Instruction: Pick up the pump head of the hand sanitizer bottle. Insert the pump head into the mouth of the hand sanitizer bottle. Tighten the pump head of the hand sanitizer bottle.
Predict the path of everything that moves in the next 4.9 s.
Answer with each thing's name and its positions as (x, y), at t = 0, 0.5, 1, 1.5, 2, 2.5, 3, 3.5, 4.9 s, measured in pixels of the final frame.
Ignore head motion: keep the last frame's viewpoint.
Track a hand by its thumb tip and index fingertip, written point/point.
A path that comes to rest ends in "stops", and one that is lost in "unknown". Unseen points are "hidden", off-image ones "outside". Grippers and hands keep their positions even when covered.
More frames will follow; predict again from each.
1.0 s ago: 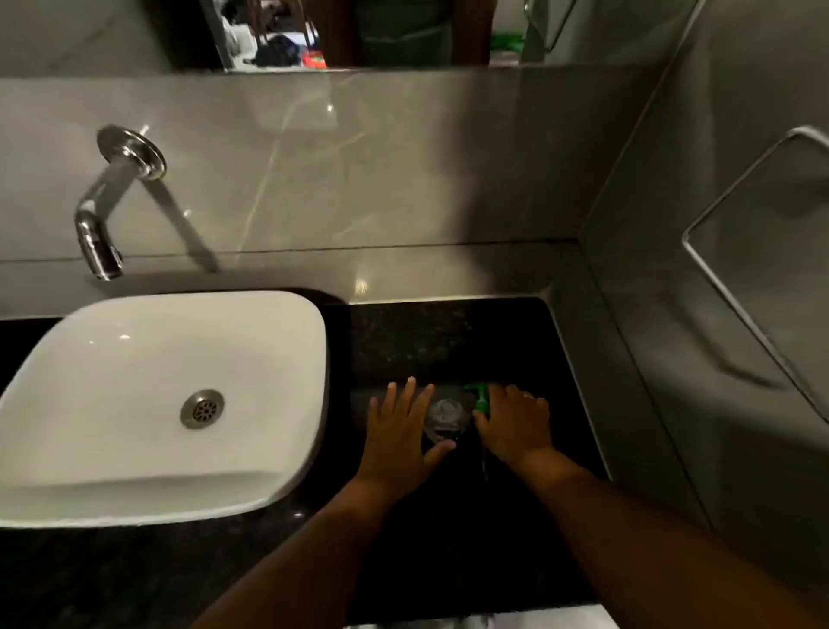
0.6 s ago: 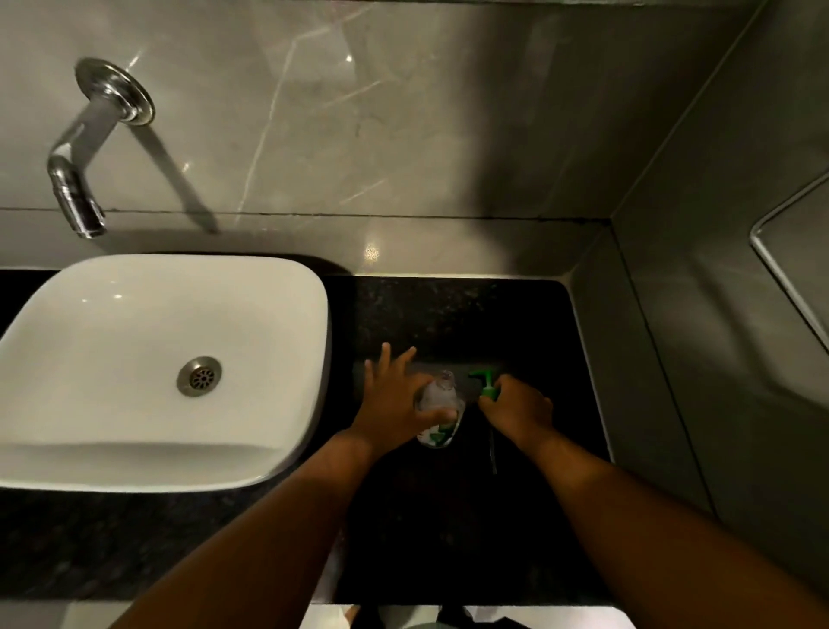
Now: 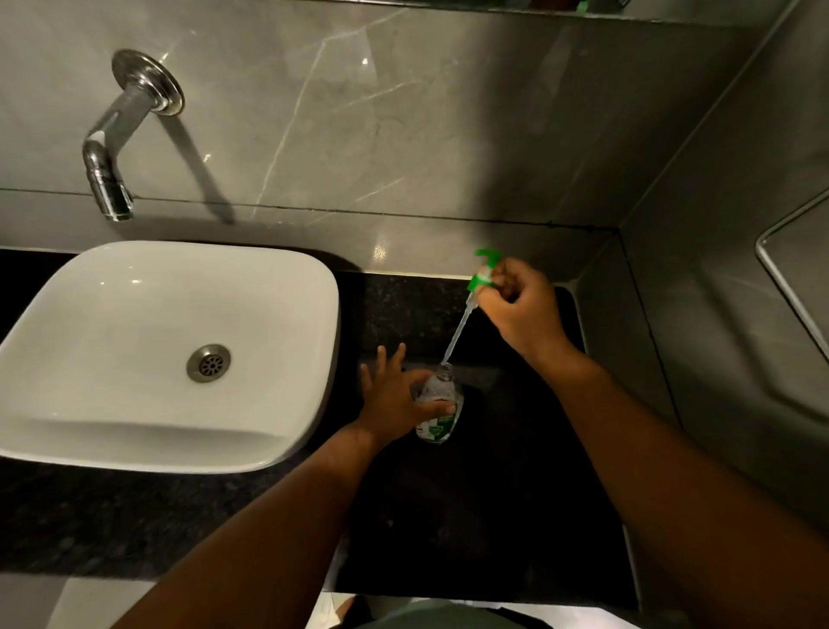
green pump head with dip tube: (483, 272) (451, 358) (452, 360) (451, 365) (455, 368) (455, 364) (449, 357) (449, 350) (447, 377)
right hand: (476, 289)/(481, 289) (442, 378)/(454, 367) (431, 381)/(470, 339) (440, 382)/(473, 334) (436, 382)/(474, 339) (446, 378)/(466, 345) (445, 378)/(438, 361) (436, 366)/(440, 367) (443, 385)/(451, 370)

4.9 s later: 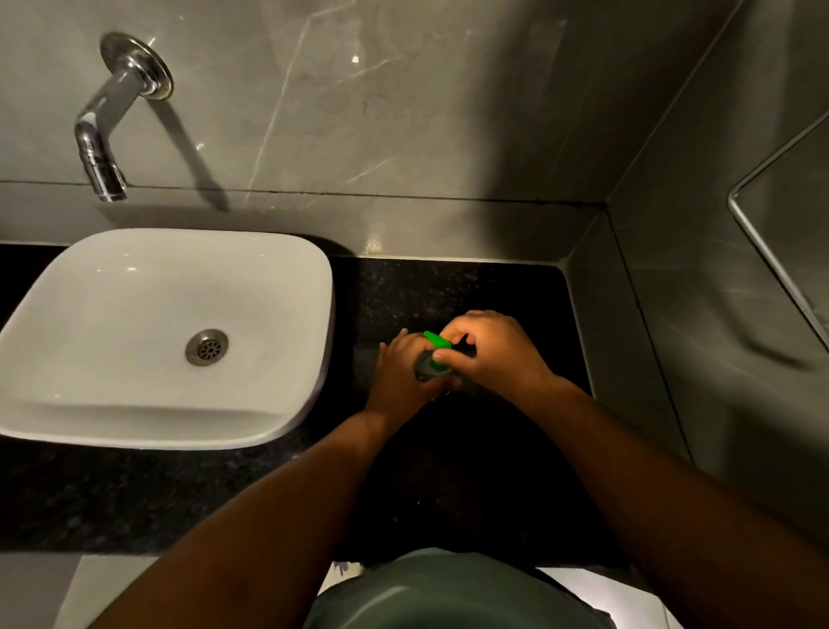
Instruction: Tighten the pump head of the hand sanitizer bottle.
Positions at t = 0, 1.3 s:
left hand: (459, 376)/(441, 353) (454, 384)/(426, 365)
right hand: (435, 354)/(443, 342) (445, 396)/(446, 360)

